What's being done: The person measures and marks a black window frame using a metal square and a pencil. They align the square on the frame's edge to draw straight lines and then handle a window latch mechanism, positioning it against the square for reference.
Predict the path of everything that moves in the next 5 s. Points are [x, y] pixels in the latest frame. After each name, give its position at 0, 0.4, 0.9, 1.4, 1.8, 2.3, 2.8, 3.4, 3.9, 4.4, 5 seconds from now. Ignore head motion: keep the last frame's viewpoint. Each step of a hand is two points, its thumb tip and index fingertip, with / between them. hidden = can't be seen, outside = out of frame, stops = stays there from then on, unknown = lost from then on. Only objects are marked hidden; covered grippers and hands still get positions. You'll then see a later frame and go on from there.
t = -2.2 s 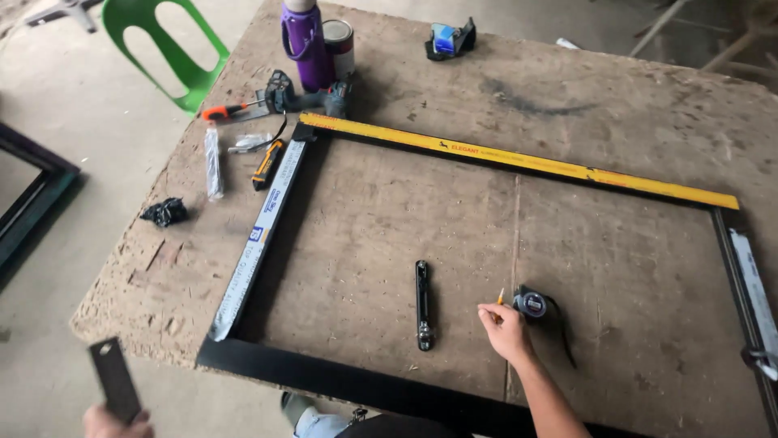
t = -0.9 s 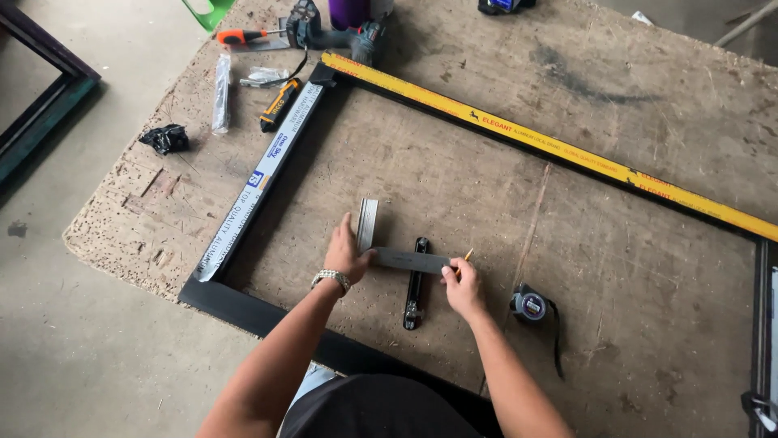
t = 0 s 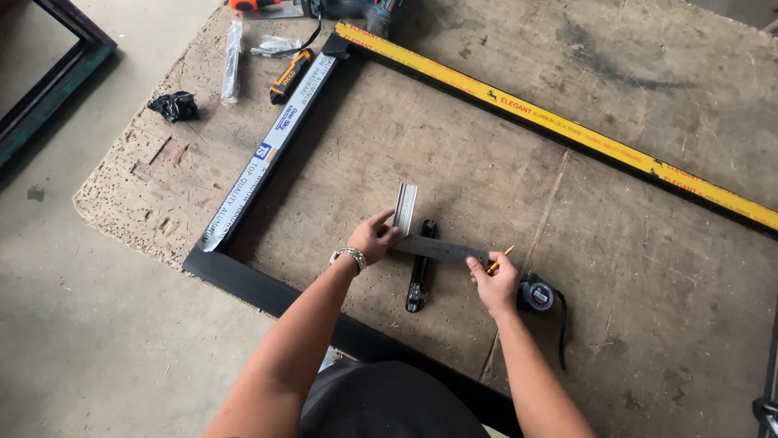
yellow pencil: [500, 260] [500, 259] [502, 253] [501, 244] [468, 237] [478, 246] stops
left hand: [398, 231]/[398, 209] [402, 240]/[397, 217] [396, 239]/[389, 199] [397, 240]/[387, 199] [403, 247]/[397, 211] stops
right hand: [471, 257]/[481, 258] [470, 259]/[481, 259] [465, 255]/[482, 249] [467, 257]/[481, 251] [437, 250]/[450, 242] [440, 254]/[458, 246] stops

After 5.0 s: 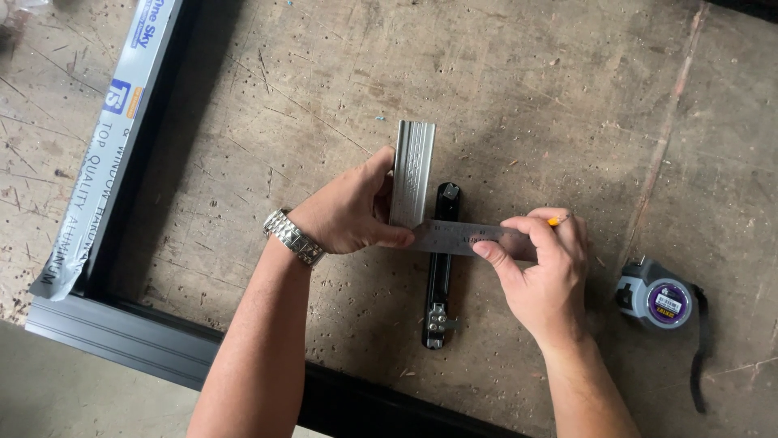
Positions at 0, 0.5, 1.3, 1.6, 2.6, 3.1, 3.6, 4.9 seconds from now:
metal try square: [436, 235] [435, 232] [382, 363] [372, 342] outside [457, 432] [454, 430] [452, 427]
yellow pencil: [553, 221] [551, 222] [621, 336] [613, 334] [490, 329] [494, 316] [490, 320] [487, 312]
left hand: [413, 244]/[405, 178] [411, 241]/[402, 112] [359, 376]/[363, 336] [348, 362]/[351, 325] outside outside outside outside
right hand: [477, 245]/[509, 232] [477, 243]/[508, 227] [567, 324]/[624, 298] [578, 324]/[608, 302] [449, 357]/[444, 322] [473, 354]/[454, 320] [474, 356]/[456, 325] [471, 348]/[456, 321]

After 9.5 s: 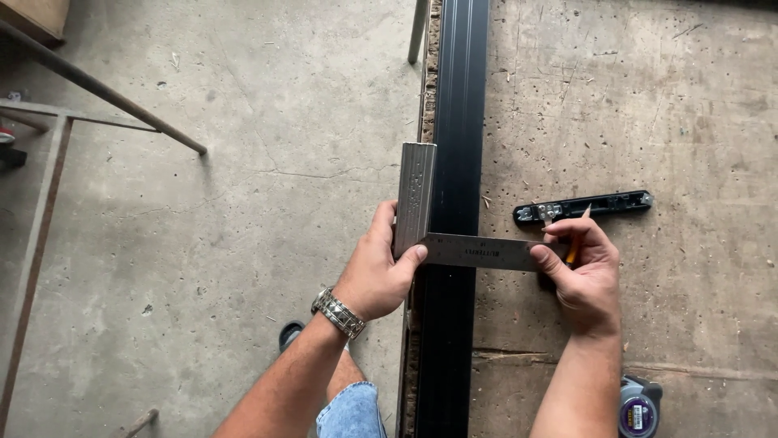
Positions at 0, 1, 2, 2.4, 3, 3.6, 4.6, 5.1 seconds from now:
metal try square: [446, 249] [451, 252] [237, 422] [266, 365] [240, 406] [249, 389] [254, 387] [233, 348]
yellow pencil: [575, 243] [709, 291] [510, 274] [504, 269] [506, 270] [498, 333] [505, 274] [525, 284]
left hand: [421, 246]/[413, 211] [423, 250]/[413, 215] [234, 406]/[228, 402] [255, 372]/[247, 362] [231, 410]/[220, 404] [237, 396]/[227, 385] [240, 395]/[230, 385] [228, 351]/[218, 338]
right hand: [530, 246]/[548, 231] [743, 290]/[701, 231] [486, 262]/[490, 264] [487, 260]/[489, 260] [484, 260]/[490, 258] [477, 322]/[478, 321] [482, 266]/[487, 266] [513, 275]/[509, 271]

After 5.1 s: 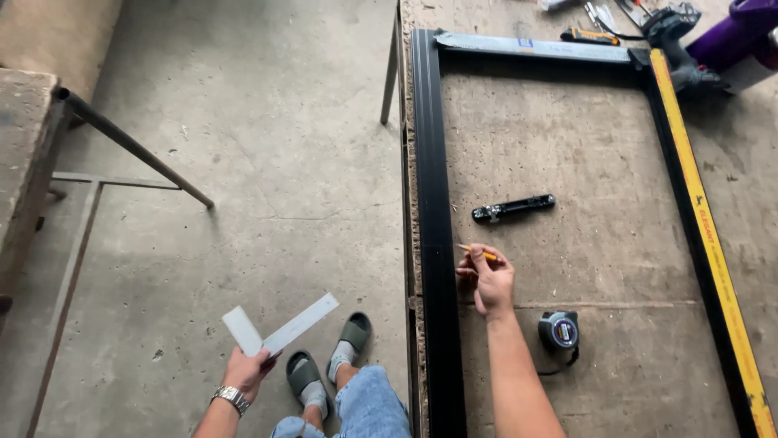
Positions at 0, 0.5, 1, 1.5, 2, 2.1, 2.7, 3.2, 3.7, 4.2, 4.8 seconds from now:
metal try square: [276, 342] [394, 228] [294, 362] [416, 190] [554, 254] [561, 259] [605, 260] stops
yellow pencil: [483, 254] [468, 255] [495, 277] [502, 377] [491, 389] [474, 413] [390, 352] [417, 348] [412, 347] [413, 349] [413, 269]
left hand: [270, 347]/[259, 340] [374, 231]/[360, 220] [279, 360]/[277, 349] [387, 217]/[374, 195] [530, 246]/[540, 225] [552, 250]/[569, 231] [603, 219]/[630, 215] [606, 216]/[633, 213] stops
right hand: [475, 249]/[472, 248] [451, 250]/[454, 245] [484, 273]/[479, 267] [498, 365]/[496, 358] [487, 379]/[491, 382] [482, 401]/[483, 402] [414, 353]/[412, 349] [431, 350]/[427, 347] [429, 353]/[425, 351] [428, 351]/[427, 348] [428, 271]/[426, 271]

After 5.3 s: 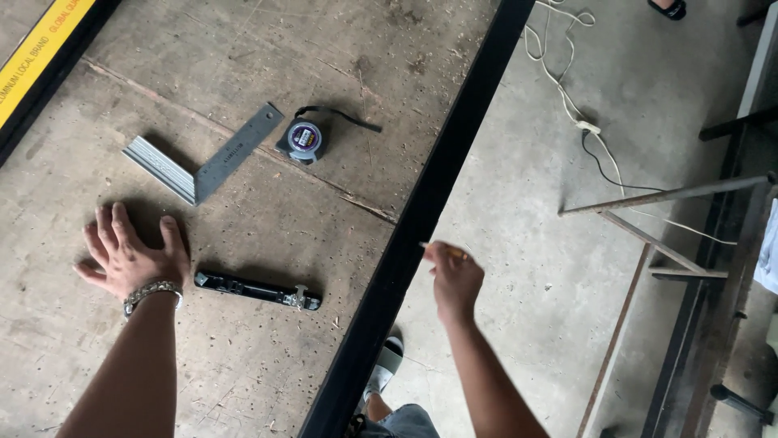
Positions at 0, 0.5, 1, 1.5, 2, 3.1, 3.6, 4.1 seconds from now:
yellow pencil: [447, 252] [468, 209] [425, 300] [423, 303] [465, 212] [494, 320] hidden hidden
left hand: [165, 219]/[114, 206] [166, 219]/[114, 205] [163, 220]/[109, 206] [163, 220]/[109, 205] [165, 220]/[111, 205] [167, 228]/[116, 213] [175, 262]/[142, 252] [384, 411]/[385, 412]
right hand: [434, 248]/[431, 248] [455, 202]/[451, 203] [413, 292]/[408, 291] [410, 298]/[407, 294] [451, 206]/[446, 208] [482, 306]/[475, 303] unknown

